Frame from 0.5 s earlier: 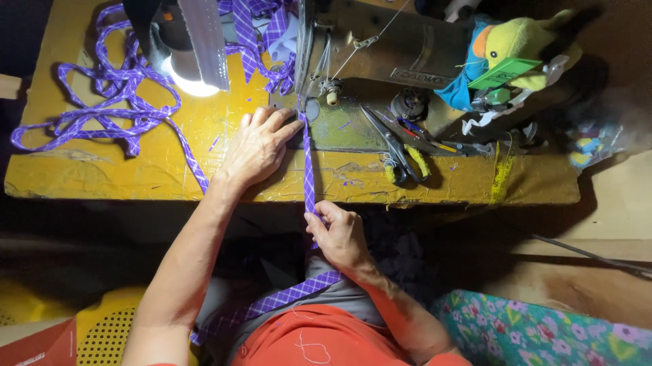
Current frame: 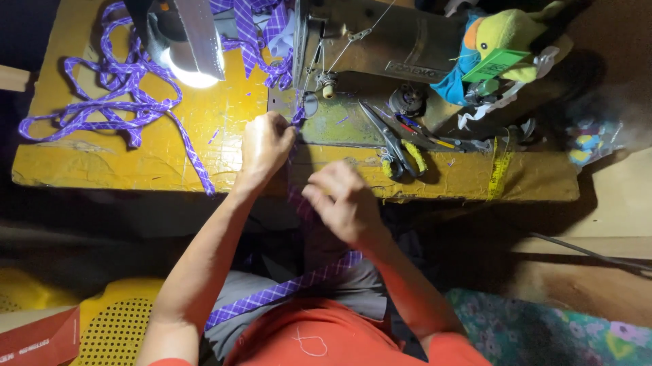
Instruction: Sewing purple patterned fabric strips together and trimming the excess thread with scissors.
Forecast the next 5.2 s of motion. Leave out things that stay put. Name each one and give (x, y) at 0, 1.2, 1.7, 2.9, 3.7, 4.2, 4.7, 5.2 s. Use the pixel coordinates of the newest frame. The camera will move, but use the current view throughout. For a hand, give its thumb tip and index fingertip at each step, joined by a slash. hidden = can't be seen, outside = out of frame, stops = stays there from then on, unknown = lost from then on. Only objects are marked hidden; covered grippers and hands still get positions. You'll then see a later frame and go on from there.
purple plaid fabric strip: (296, 195) (294, 185) (291, 182) (279, 178) stops
scissors with yellow-wrapped handles: (394, 145) (394, 145) (385, 124) (354, 130) (343, 123) stops
left hand: (295, 128)/(288, 129) (290, 128)/(291, 129) (287, 124)/(289, 122) (287, 102)/(290, 100) stops
right hand: (308, 184)/(309, 179) (316, 130)/(298, 128) (362, 134)/(360, 128) (373, 154)/(353, 125) (356, 142)/(335, 113) (354, 141)/(333, 113) (354, 141)/(333, 114) (361, 140)/(337, 114)

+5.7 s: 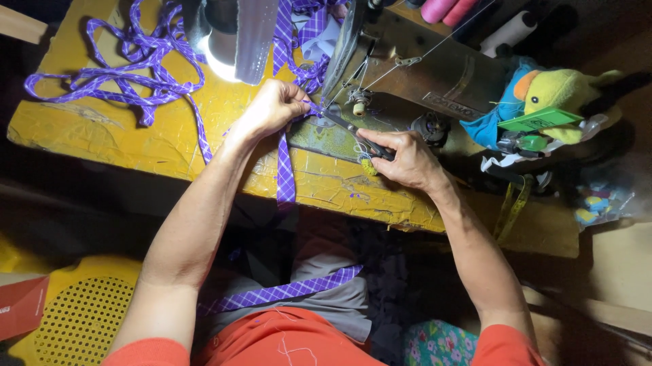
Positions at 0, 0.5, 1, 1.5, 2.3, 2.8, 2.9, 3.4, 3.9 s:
purple plaid fabric strip: (286, 183) (287, 183) (286, 184) (284, 182) (297, 189) (307, 214) (300, 210) (286, 202) (297, 199)
scissors with yellow-wrapped handles: (364, 138) (364, 139) (360, 136) (360, 148) (407, 166) (405, 174) stops
left hand: (308, 109)/(309, 109) (306, 111)/(309, 109) (306, 112)/(308, 110) (306, 111)/(308, 110) (278, 221)/(259, 231) (294, 237)/(324, 245) (294, 241)/(320, 246) (280, 246)/(291, 227) (275, 261)/(283, 219)
right hand: (376, 160)/(358, 130) (375, 160)/(358, 129) (371, 156)/(353, 126) (376, 169)/(355, 141) (394, 185)/(395, 179) (333, 139)/(328, 133) (326, 136)/(322, 129) (313, 132)/(314, 131) (319, 127)/(315, 128)

